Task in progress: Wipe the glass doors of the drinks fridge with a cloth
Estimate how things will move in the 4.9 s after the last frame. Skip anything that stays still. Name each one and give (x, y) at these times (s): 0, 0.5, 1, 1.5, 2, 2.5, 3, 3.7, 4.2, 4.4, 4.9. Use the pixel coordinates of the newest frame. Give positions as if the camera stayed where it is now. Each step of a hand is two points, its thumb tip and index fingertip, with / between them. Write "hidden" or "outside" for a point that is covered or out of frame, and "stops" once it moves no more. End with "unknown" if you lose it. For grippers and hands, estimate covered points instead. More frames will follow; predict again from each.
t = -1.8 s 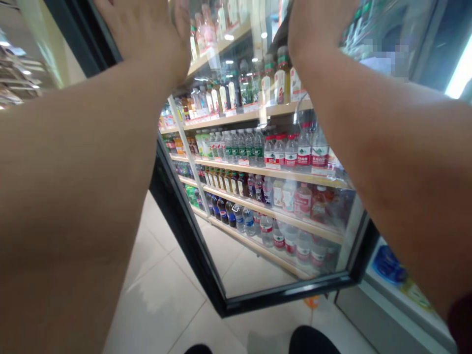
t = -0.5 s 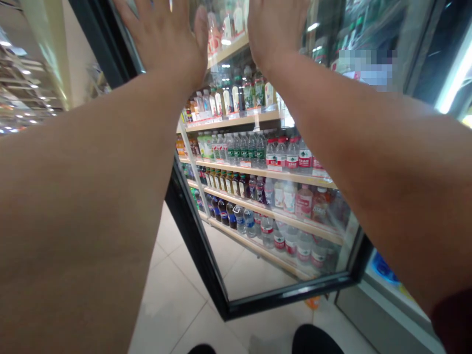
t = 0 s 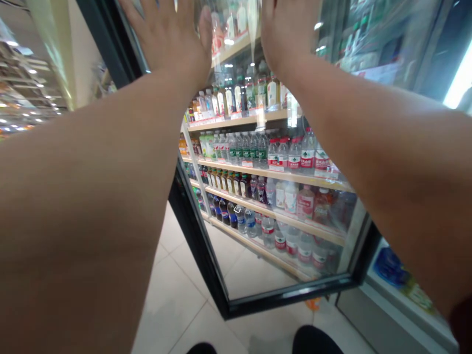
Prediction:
pale patterned cloth: hidden outside outside outside outside outside outside outside (300, 3) outside (279, 25)
left hand: (210, 13)/outside (211, 15)/outside (206, 14)/outside (199, 12)/outside (201, 12)/outside (201, 20)/outside (202, 18)/outside (200, 21)/outside stops
right hand: outside (279, 11)/outside (278, 18)/outside (330, 15)/outside (316, 19)/outside (281, 38)/outside (280, 24)/outside (319, 16)/outside (298, 36)/outside (315, 33)/outside (286, 49)/(277, 8)

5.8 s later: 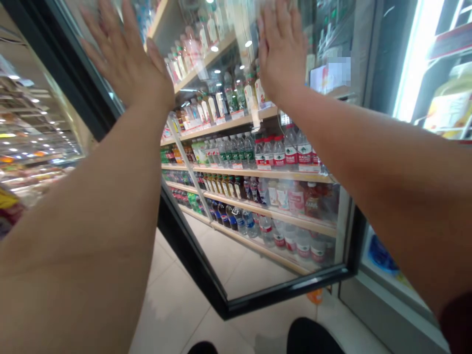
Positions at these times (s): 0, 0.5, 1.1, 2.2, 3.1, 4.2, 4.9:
pale patterned cloth: (277, 14) (195, 43) (190, 14) (233, 93) (241, 168) (196, 156) (215, 90)
left hand: (147, 47)/outside (209, 103)/(212, 64) (207, 46)/(203, 3) (240, 125)/(248, 90) (233, 179)/(246, 161) (217, 173)/(218, 148) (237, 121)/(231, 83)
right hand: (270, 46)/(264, 4) (216, 52)/outside (266, 75)/(263, 38) (269, 79)/(265, 46) (268, 79)/(264, 49) (271, 83)/(265, 53) (274, 82)/(264, 52)

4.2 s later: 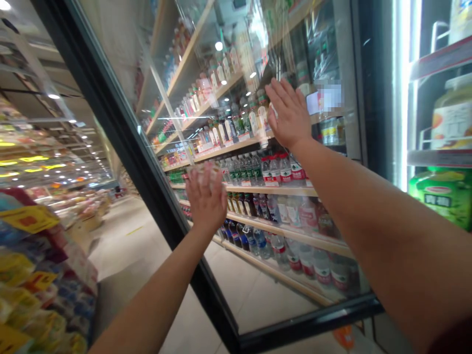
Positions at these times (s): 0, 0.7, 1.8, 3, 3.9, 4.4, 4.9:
pale patterned cloth: (206, 178) (221, 122) (279, 86) (227, 68) (290, 92) (265, 125) (275, 116)
left hand: (224, 192)/(224, 171) (241, 145)/(234, 116) (234, 130)/(230, 110) (214, 126)/(199, 104) (210, 128)/(194, 97) unknown
right hand: (269, 111)/(262, 88) (272, 110)/(262, 88) (271, 115)/(262, 90) (225, 87)/(220, 63) (273, 119)/(272, 95) (271, 149)/(257, 131) (277, 139)/(267, 118)

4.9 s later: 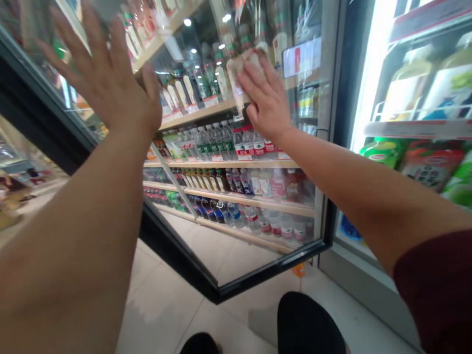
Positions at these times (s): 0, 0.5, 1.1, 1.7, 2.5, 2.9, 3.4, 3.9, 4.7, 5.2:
pale patterned cloth: (247, 71) (255, 60) (228, 99) (242, 59) (219, 83) (219, 82) (210, 95) (242, 61) (264, 69) (239, 88)
left hand: (149, 75)/(110, 21) (135, 63)/(110, 23) (122, 67)/(98, 24) (139, 76)/(125, 39) (152, 74)/(117, 20) (154, 65)/(120, 22) (155, 66)/(118, 19) (152, 68)/(123, 24) (151, 72)/(120, 24) (151, 72)/(121, 26)
right hand: (249, 103)/(237, 73) (249, 101)/(238, 66) (237, 130)/(215, 108) (236, 105)/(222, 68) (226, 120)/(200, 87) (222, 119)/(197, 84) (225, 119)/(198, 95) (244, 101)/(226, 69) (255, 104)/(246, 66) (242, 121)/(222, 95)

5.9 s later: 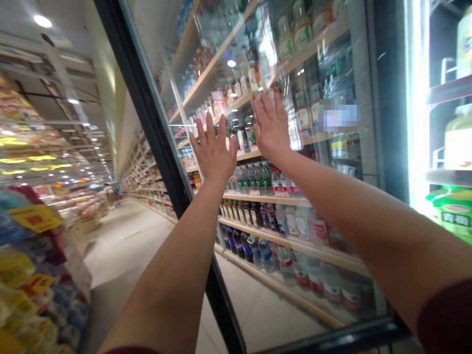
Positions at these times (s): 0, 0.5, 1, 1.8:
pale patterned cloth: (265, 100) (245, 141) (234, 126) (236, 133)
left hand: (234, 137)/(222, 117) (239, 147)/(241, 128) (249, 139)/(237, 114) (247, 147)/(245, 123)
right hand: (256, 125)/(250, 100) (279, 134)/(274, 111) (289, 147)/(278, 124) (288, 147)/(279, 124)

